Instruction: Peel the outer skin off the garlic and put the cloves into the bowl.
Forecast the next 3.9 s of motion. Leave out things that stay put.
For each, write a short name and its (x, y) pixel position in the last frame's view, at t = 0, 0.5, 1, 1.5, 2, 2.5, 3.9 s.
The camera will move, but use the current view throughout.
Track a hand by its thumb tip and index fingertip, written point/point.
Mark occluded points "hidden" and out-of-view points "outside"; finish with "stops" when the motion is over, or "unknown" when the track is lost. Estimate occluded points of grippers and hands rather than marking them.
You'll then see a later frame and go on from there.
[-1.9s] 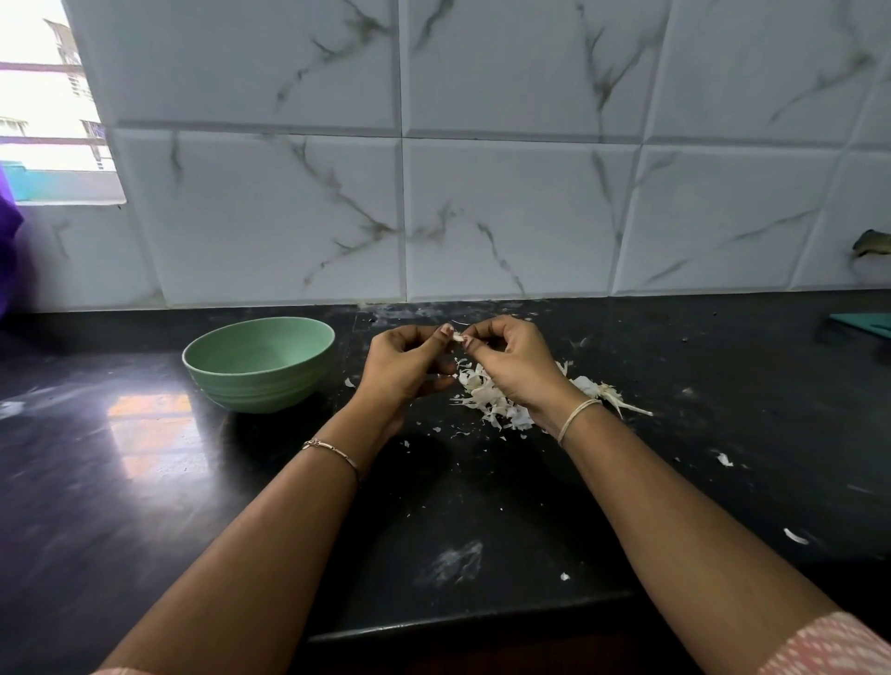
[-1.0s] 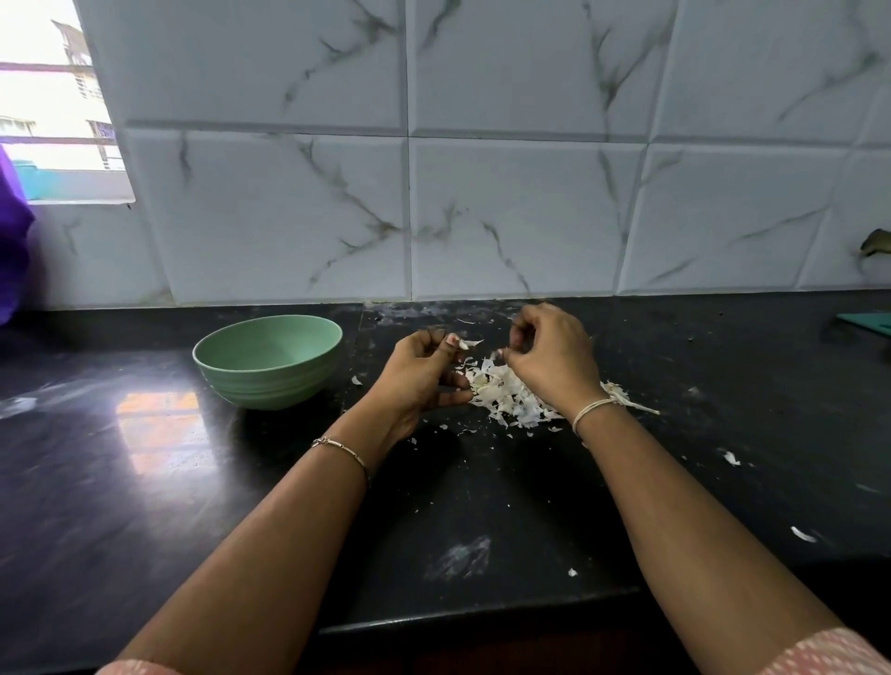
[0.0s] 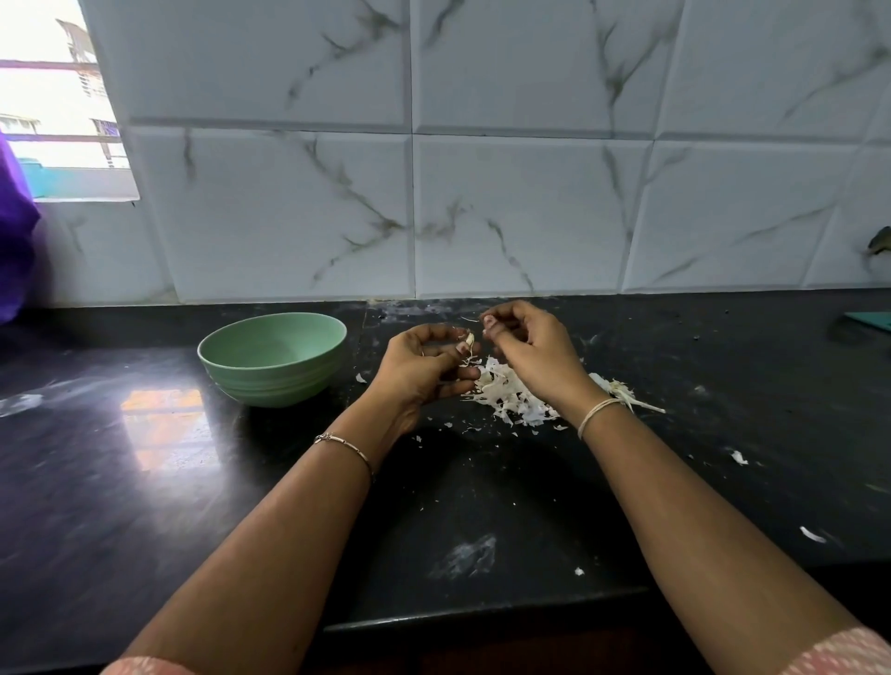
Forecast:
left hand: (471, 345)/(466, 336) (469, 339)/(473, 346) (470, 335)/(475, 348) (470, 331)/(478, 346) stops
right hand: (486, 321)/(482, 321) (474, 337)/(477, 336) (478, 334)/(477, 333) (477, 332)/(478, 333) (489, 340)/(488, 338) (471, 337)/(472, 332) (470, 335)/(477, 334)

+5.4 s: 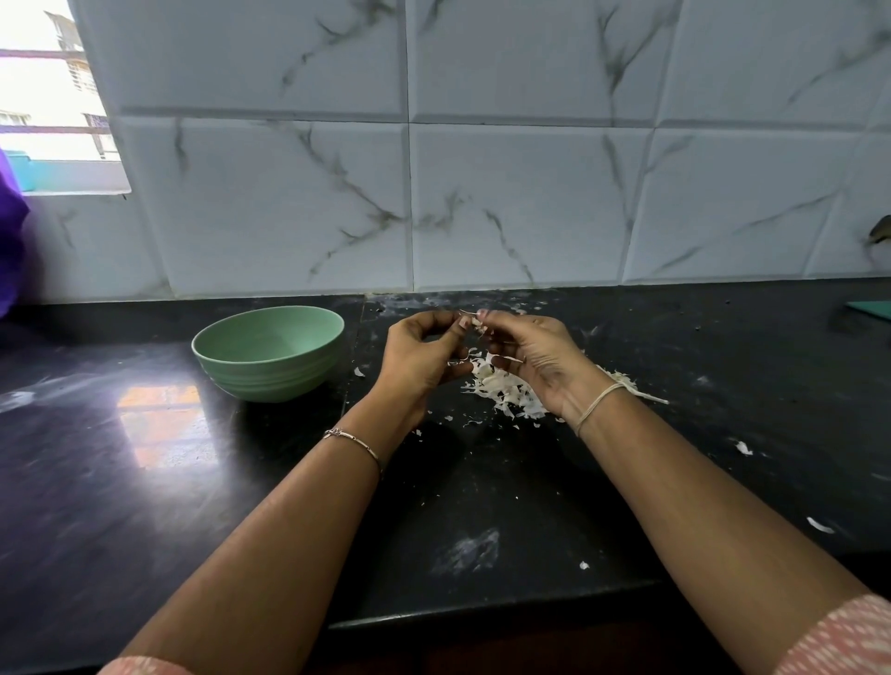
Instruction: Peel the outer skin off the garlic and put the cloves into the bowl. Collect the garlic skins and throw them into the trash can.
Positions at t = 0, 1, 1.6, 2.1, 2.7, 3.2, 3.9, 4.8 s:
garlic clove: (473, 322) (463, 326) (472, 328) (319, 298) (289, 323) hidden hidden hidden
left hand: (470, 319)/(470, 322) (456, 319)/(455, 327) (443, 340)/(440, 341) (429, 360)/(426, 360) (405, 366)/(399, 357) (416, 320)/(425, 349) (359, 276)/(401, 309) (422, 308)/(435, 351)
right hand: (476, 319)/(480, 326) (489, 315)/(481, 318) (474, 336)/(472, 327) (328, 301)/(325, 289) (284, 327)/(296, 318) (421, 291)/(427, 298) (380, 475)/(366, 415) (434, 385)/(467, 357)

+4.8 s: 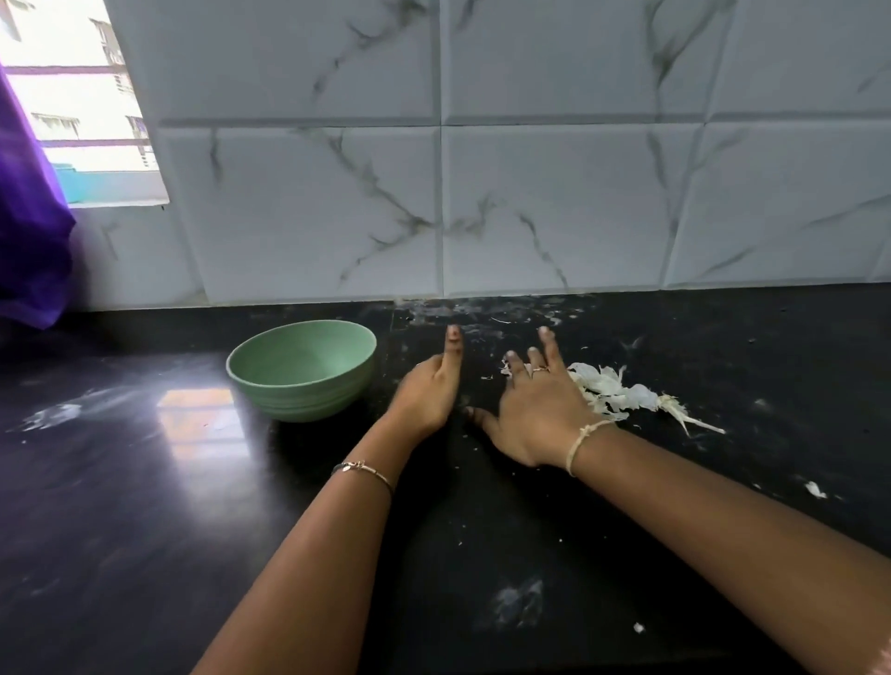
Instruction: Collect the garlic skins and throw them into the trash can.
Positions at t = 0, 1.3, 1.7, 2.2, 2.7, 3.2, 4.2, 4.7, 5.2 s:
pile of garlic skins: (599, 390) (566, 390) (566, 393) (540, 382) (522, 376) (510, 336) outside hidden hidden
left hand: (456, 326)/(468, 367) (521, 341)/(528, 363) (609, 429)/(520, 350) (486, 329)/(503, 347) (479, 324)/(497, 344) (451, 322)/(490, 334) outside unknown
right hand: (468, 406)/(501, 374) (588, 341)/(595, 332) (558, 345)/(533, 352) (526, 428)/(507, 371) (523, 411)/(515, 396) (513, 346)/(516, 362) outside unknown

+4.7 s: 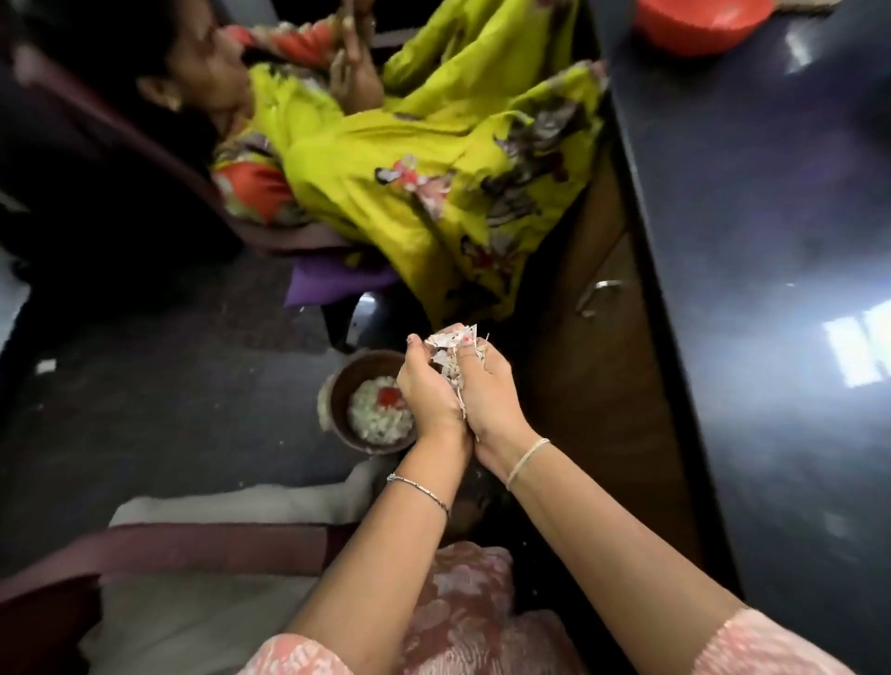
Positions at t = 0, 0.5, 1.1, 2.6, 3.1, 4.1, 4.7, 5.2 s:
pile of garlic skins: (455, 355) (387, 392) (386, 399) (381, 391) (386, 397) (394, 451) hidden hidden
left hand: (421, 340)/(458, 336) (373, 387)/(386, 383) (380, 402)/(390, 389) (377, 398)/(375, 398) (376, 398)/(373, 397) (508, 392)/(527, 417) outside outside
right hand: (460, 341)/(431, 348) (389, 386)/(379, 389) (392, 399)/(386, 394) (383, 392)/(379, 389) (385, 392)/(383, 385) (583, 419)/(564, 444) outside outside

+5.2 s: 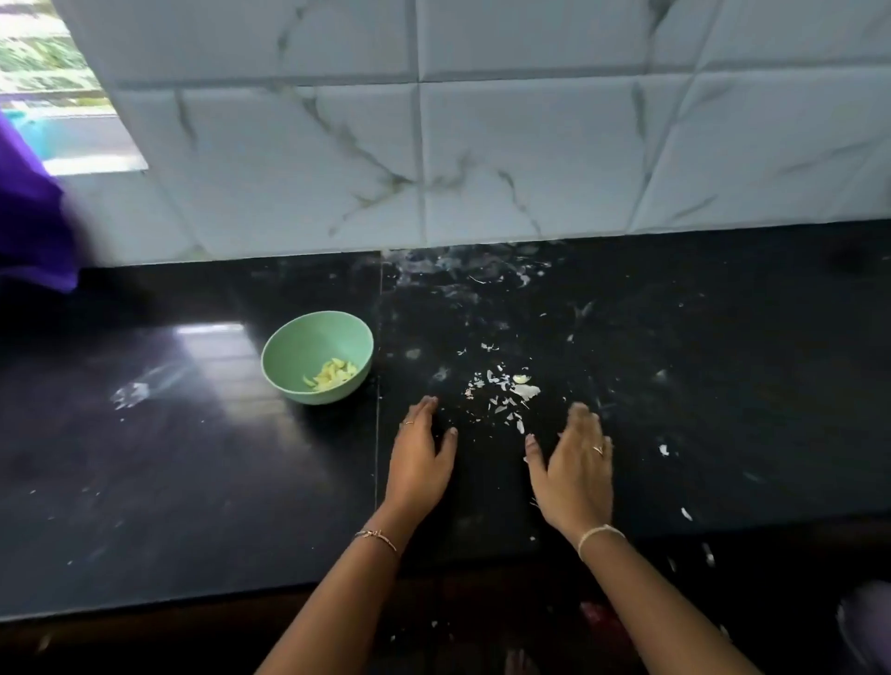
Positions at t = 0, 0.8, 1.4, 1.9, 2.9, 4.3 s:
small bunch of garlic skin scraps: (505, 392) (492, 370) (494, 383) (495, 384) (451, 390) (504, 382)
left hand: (452, 429)/(433, 397) (474, 362)/(475, 339) (448, 378)/(458, 364) (451, 410)/(451, 390) (429, 379)/(443, 373) (485, 397)/(451, 358)
right hand: (533, 436)/(580, 405) (492, 374)/(502, 337) (499, 403)/(495, 358) (488, 454)/(535, 382) (436, 401)/(448, 381) (502, 375)/(497, 366)

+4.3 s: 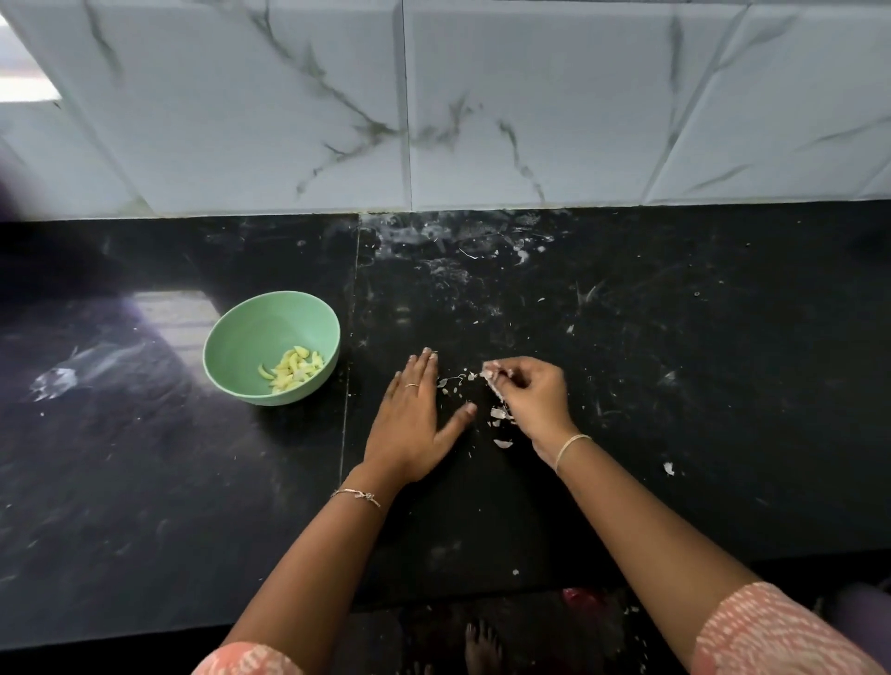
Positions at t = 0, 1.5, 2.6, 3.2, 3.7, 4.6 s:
small bunch of garlic skin scraps: (493, 384) (356, 446) outside outside outside outside
left hand: (469, 403)/(433, 351) (337, 443)/(336, 424) outside outside outside outside
right hand: (490, 374)/(485, 365) (359, 447)/(349, 428) outside outside outside outside

